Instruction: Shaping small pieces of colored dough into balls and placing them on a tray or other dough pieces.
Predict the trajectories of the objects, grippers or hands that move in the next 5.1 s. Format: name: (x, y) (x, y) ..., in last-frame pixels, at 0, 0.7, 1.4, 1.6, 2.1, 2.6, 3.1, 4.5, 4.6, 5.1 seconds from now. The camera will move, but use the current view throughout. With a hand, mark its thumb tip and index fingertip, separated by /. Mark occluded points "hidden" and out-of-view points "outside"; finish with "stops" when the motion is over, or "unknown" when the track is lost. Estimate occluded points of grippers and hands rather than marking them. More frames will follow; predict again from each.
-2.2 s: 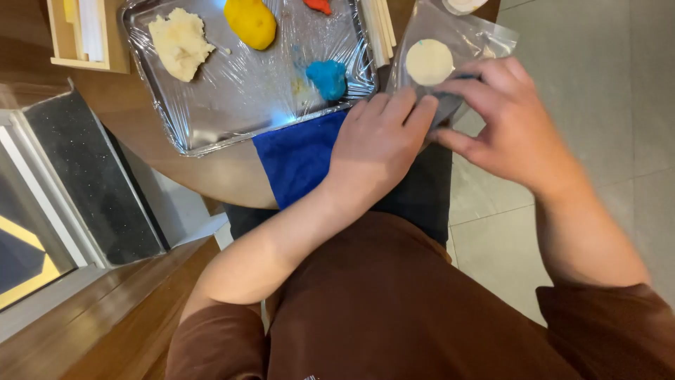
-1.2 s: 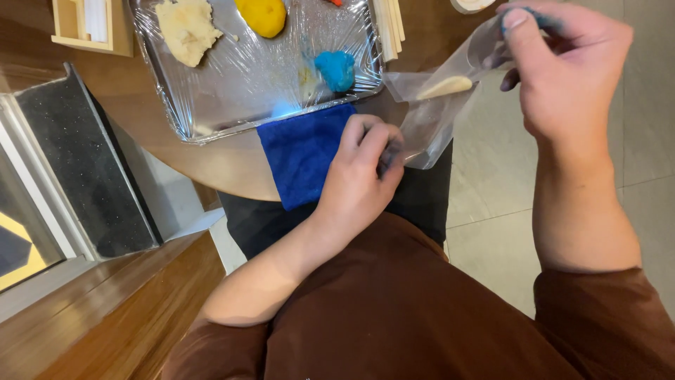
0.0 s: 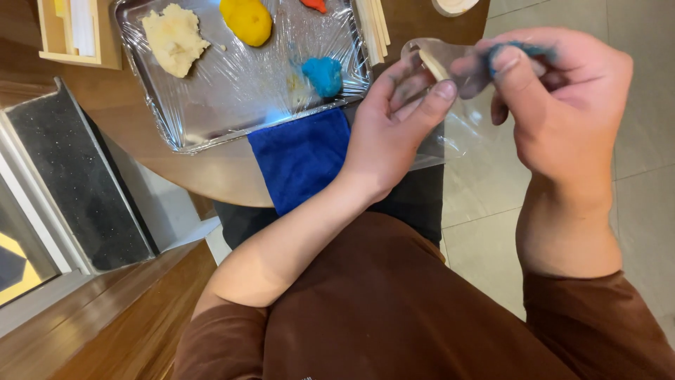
clear plastic sheet: (448, 100) (431, 93) (425, 81) (426, 81) (436, 88) (461, 130) (470, 124) (451, 140) stops
flat cream dough disc: (435, 68) (430, 76) (424, 78) (427, 79) (439, 100) (476, 102) (474, 86) (476, 96) stops
left hand: (443, 92)/(422, 57) (423, 89)/(423, 63) (414, 87)/(393, 49) (416, 90)/(396, 50) (419, 99)/(411, 53) (429, 114)/(432, 108) (439, 97)/(445, 75) (455, 104)/(460, 87) (455, 104)/(459, 83) (450, 102)/(457, 75)
right hand: (498, 45)/(482, 50) (475, 57)/(466, 58) (453, 72)/(447, 69) (466, 60)/(456, 59) (526, 39)/(508, 49) outside/(568, 15) (528, 85)/(530, 75) (496, 102)/(470, 77) (476, 95)/(470, 77) (487, 86)/(482, 79)

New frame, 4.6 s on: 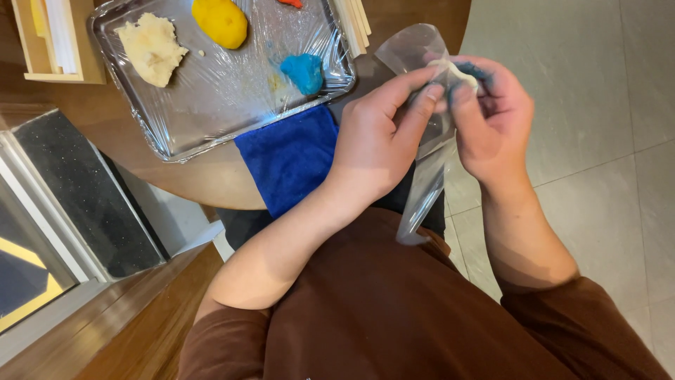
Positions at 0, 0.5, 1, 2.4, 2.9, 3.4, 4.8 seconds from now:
clear plastic sheet: (435, 132) (437, 131) (437, 70) (420, 120) (421, 121) (422, 120) (423, 91)
flat cream dough disc: (457, 79) (455, 83) (466, 89) (434, 86) (435, 88) (426, 94) (447, 97)
left hand: (434, 94)/(438, 71) (428, 93)/(435, 63) (442, 95)/(438, 40) (409, 51)/(421, 42) (417, 52)/(428, 43) (418, 43)/(424, 33) (419, 31)/(430, 17)
right hand: (458, 82)/(452, 64) (470, 72)/(466, 64) (438, 97)/(462, 69) (441, 90)/(449, 64) (438, 94)/(449, 57) (443, 89)/(454, 86) (471, 92)/(458, 101)

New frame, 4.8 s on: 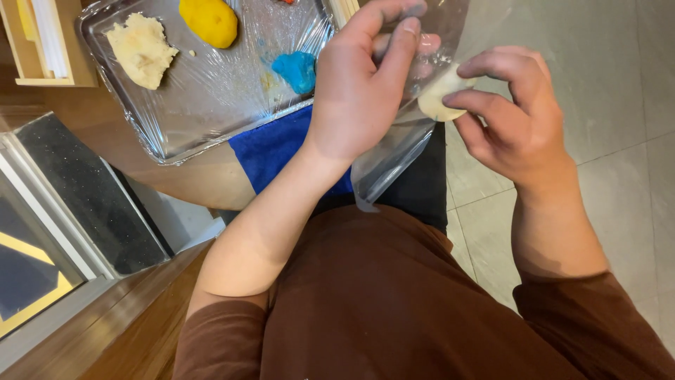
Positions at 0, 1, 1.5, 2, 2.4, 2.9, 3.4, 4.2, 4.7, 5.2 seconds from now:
flat cream dough disc: (443, 94) (600, 86) (563, 74) (388, 86) (289, 147) (270, 153) (212, 138) (178, 117) stops
large blue dough lump: (295, 71) (295, 71) (295, 71) (295, 71) (295, 71) (295, 71) (295, 71) (298, 73) (284, 73) (272, 92)
right hand: (468, 89)/(454, 99) (625, 89)/(599, 94) (575, 82)/(565, 65) (383, 87)/(405, 60) (295, 164)/(276, 144) (279, 151)/(276, 137) (255, 127)/(243, 105) (298, 75)/(300, 52) (298, 59)/(293, 43) (285, 105)/(265, 60)

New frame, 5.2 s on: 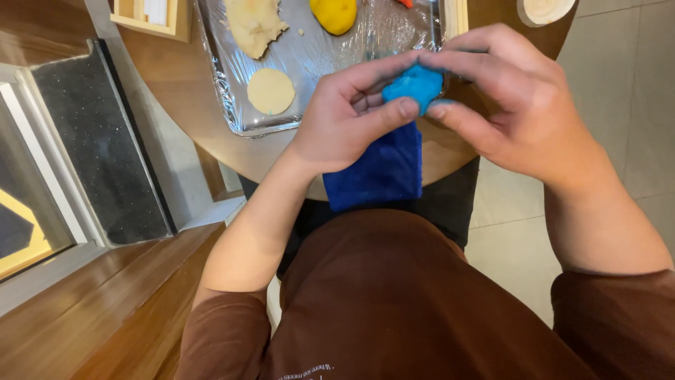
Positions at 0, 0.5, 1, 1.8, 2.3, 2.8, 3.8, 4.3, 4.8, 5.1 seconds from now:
large blue dough lump: (413, 88) (407, 76) (417, 94) (419, 91) (415, 75) (409, 58) stops
small blue dough piece: hidden hidden hidden (450, 68) (472, 62) (444, 72) (417, 115) (418, 124) (417, 141) (388, 118)
left hand: (412, 108)/(417, 55) (416, 102)/(414, 50) (426, 116)/(430, 72) (425, 111)/(434, 66) (430, 90)/(446, 33) (431, 94)/(432, 63) (410, 109)/(428, 104) (416, 133)/(426, 117) (417, 150)/(425, 139) (390, 129)/(398, 106)
right hand: (432, 103)/(428, 56) (474, 79)/(480, 15) (448, 73)/(434, 64) (460, 63)/(451, 55) (479, 69)/(482, 41) (446, 74)/(459, 60) (411, 128)/(423, 98) (437, 135)/(422, 108) (455, 122)/(449, 115) (449, 52)/(453, 30)

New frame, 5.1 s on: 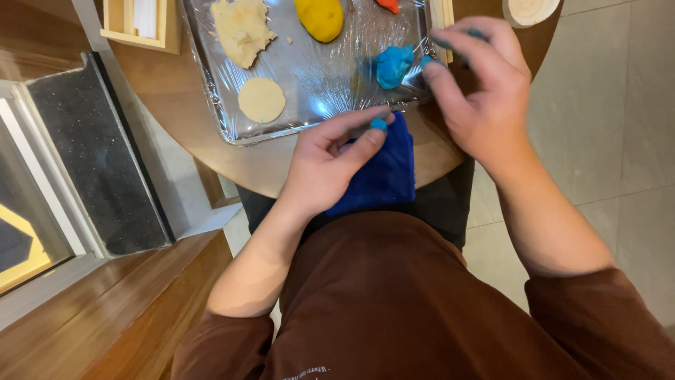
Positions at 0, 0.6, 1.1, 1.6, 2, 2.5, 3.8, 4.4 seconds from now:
small blue dough piece: (378, 125) (347, 108) (368, 122) hidden hidden hidden hidden (344, 155)
left hand: (380, 135)/(387, 112) (346, 116)/(351, 83) (376, 137)/(362, 115) (372, 131)/(377, 100) (375, 142)/(391, 123) (263, 110)/(351, 54) (267, 91)/(361, 40) (297, 84)/(370, 48)
right hand: (435, 59)/(437, 37) (424, 69)/(411, 46) (401, 108)/(396, 101) (380, 137)/(372, 110) (349, 189)/(318, 75) (312, 239)/(275, 119) (290, 265)/(223, 200) (472, 180)/(444, 38)

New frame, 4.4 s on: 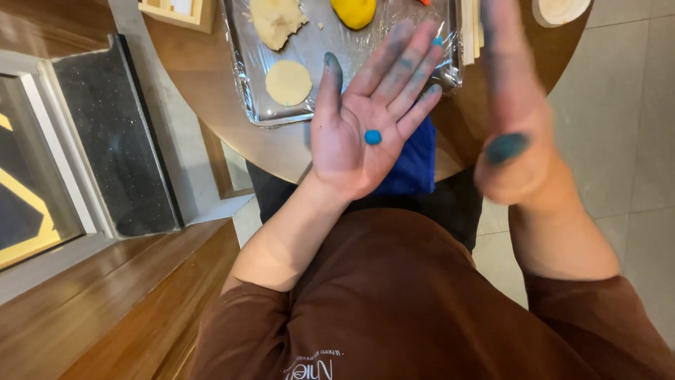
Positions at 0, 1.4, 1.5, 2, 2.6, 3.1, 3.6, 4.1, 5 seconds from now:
left hand: (333, 61)/(406, 32) (289, 67)/(361, 11) (287, 71)/(357, 13) (301, 80)/(378, 16) (310, 70)/(392, 22) (315, 62)/(401, 23) (315, 57)/(400, 24) (311, 56)/(402, 23) (310, 52)/(399, 22)
right hand: (513, 157)/(491, 14) (434, 188)/(441, 35) (389, 221)/(404, 85) (345, 218)/(371, 102) (380, 232)/(391, 109) (353, 218)/(361, 113) (393, 201)/(390, 112) (365, 210)/(362, 130) (371, 214)/(359, 135)

